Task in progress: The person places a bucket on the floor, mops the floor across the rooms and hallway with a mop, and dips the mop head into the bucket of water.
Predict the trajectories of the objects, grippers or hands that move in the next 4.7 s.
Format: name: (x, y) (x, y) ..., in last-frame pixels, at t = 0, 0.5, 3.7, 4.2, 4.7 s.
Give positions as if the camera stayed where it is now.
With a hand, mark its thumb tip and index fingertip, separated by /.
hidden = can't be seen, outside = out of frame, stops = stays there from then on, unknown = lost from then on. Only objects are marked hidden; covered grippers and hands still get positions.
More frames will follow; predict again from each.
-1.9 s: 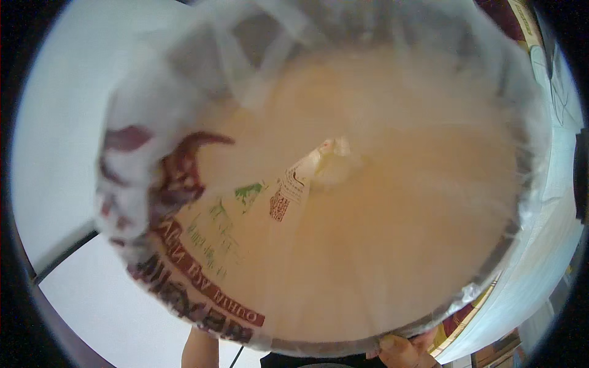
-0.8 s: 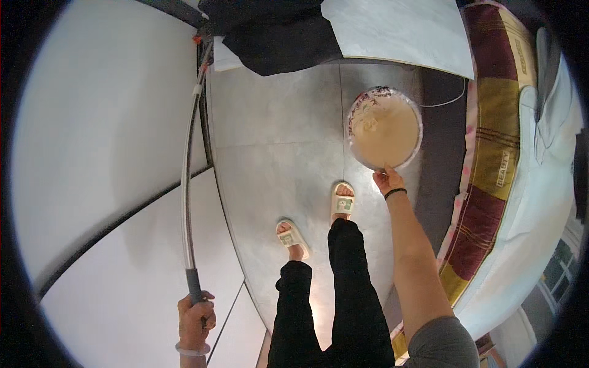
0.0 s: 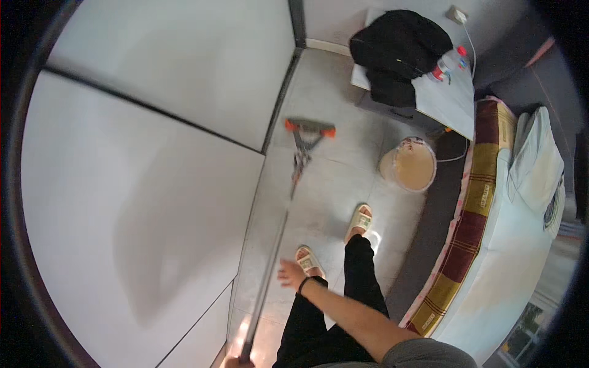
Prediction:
gray and orange sponge mop: (283, 225) (290, 209) (279, 336) (317, 292) (290, 352)
left hand: (250, 356)/(251, 357) (268, 348)/(267, 347) outside (293, 365)/(289, 351) outside
right hand: (284, 261)/(280, 268) (287, 229)/(282, 242) (271, 348)/(273, 347) (312, 282)/(322, 275) (271, 363)/(272, 363)

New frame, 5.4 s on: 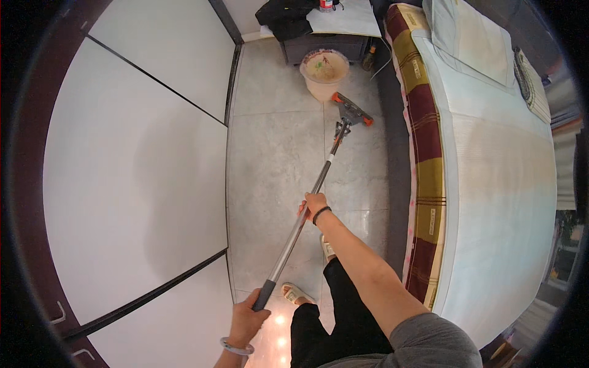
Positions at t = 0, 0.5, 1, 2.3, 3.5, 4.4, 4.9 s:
beige bucket with plastic liner: (324, 74) (312, 84) stops
gray and orange sponge mop: (315, 191) (320, 214) (315, 206) (352, 144) (334, 295) outside (289, 353)
left hand: (268, 312)/(266, 295) (287, 347)/(282, 337) (290, 335)/(285, 327) (348, 234)/(342, 216) outside outside outside
right hand: (308, 193)/(308, 197) (298, 254)/(300, 258) (306, 248)/(307, 249) (344, 164)/(346, 163) (326, 299)/(329, 296) outside (294, 346)/(297, 344)

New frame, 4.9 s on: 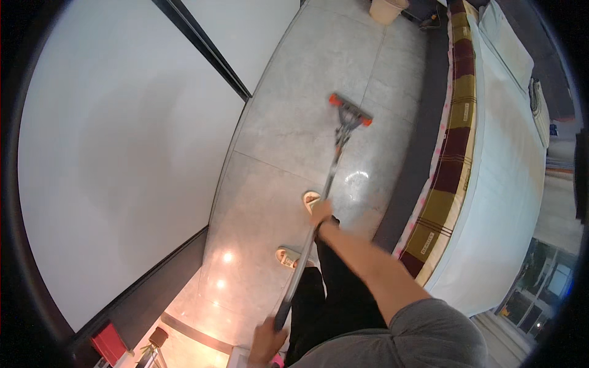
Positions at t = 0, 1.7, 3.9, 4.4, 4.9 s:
gray and orange sponge mop: (325, 198) (261, 215) (313, 244) (266, 328) (337, 226)
left hand: (285, 329)/(278, 323) (242, 337)/(239, 335) (285, 338)/(282, 334) outside (307, 312)/(303, 295)
right hand: (315, 211)/(318, 208) (247, 228)/(249, 236) (313, 224)/(312, 226) (246, 351)/(246, 350) (318, 236)/(328, 227)

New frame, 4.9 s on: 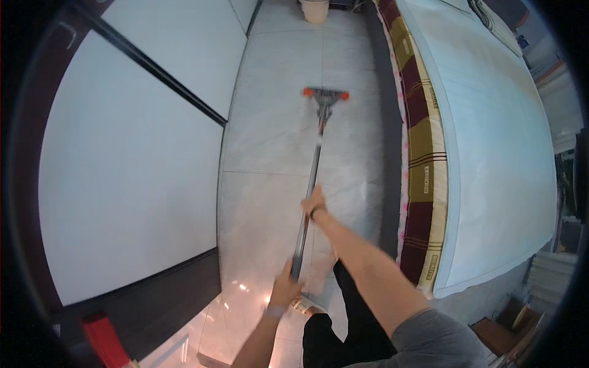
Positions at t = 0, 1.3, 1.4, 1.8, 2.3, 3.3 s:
gray and orange sponge mop: (313, 177) (339, 316) (327, 296) (300, 324) (306, 338) (263, 324)
left hand: (302, 280)/(293, 259) outside outside outside outside outside
right hand: (304, 200)/(314, 191) (332, 349)/(325, 349) (317, 306)/(320, 306) (306, 318)/(309, 315) (299, 343)/(304, 341) (278, 325)/(278, 321)

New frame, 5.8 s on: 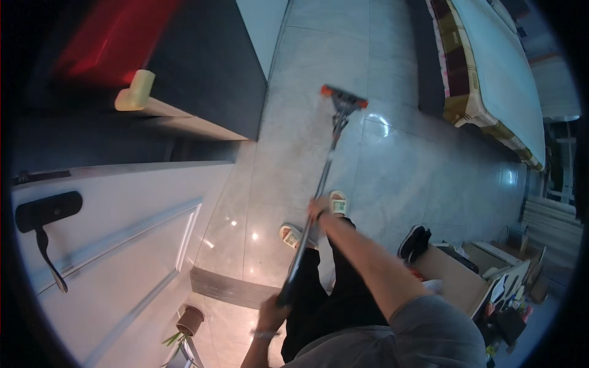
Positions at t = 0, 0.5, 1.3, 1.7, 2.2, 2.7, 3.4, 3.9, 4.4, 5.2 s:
gray and orange sponge mop: (321, 186) (267, 279) (384, 184) (256, 261) (353, 252) (326, 275) (320, 291) (348, 290) (327, 299) (280, 314)
left hand: (276, 315)/(271, 312) outside (331, 284)/(326, 278) (177, 354)/(176, 351) (253, 328)/(251, 316) (217, 354)/(219, 346) (197, 335)/(199, 325) (258, 333)/(261, 329) (214, 337)/(218, 331) (173, 354)/(173, 350)
right hand: (291, 222)/(292, 220) (255, 289)/(255, 291) (361, 186)/(355, 189) (215, 275)/(220, 278) (303, 244)/(303, 246) (281, 268)/(282, 271) (286, 272)/(285, 272) (322, 269)/(320, 270) (303, 276)/(300, 279) (262, 295)/(262, 296)

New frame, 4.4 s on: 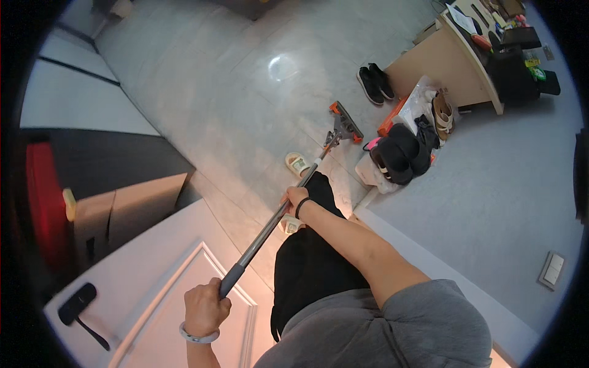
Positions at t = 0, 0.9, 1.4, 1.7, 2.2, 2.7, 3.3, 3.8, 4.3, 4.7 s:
gray and orange sponge mop: (302, 184) (287, 239) (258, 276) (257, 243) (243, 264) (250, 288) (195, 216) (163, 152) (125, 134) (123, 137)
white door with black handle: (170, 294) (170, 294) (170, 294) (170, 294) (170, 294) (170, 294) (170, 294) (170, 294) (170, 359) (175, 361)
left hand: (217, 303)/(213, 294) (231, 355)/(227, 351) outside (289, 364)/(281, 363) outside outside outside (137, 321)/(122, 321) (79, 316)/(77, 322) (90, 316)/(91, 327)
right hand: (284, 192)/(281, 196) (279, 241)/(279, 242) (249, 294)/(249, 292) (263, 253)/(263, 257) (267, 282)/(269, 278) (276, 309)/(277, 310) (176, 206)/(178, 204) (155, 150)/(155, 150) (119, 142)/(132, 152) (122, 146)/(122, 145)

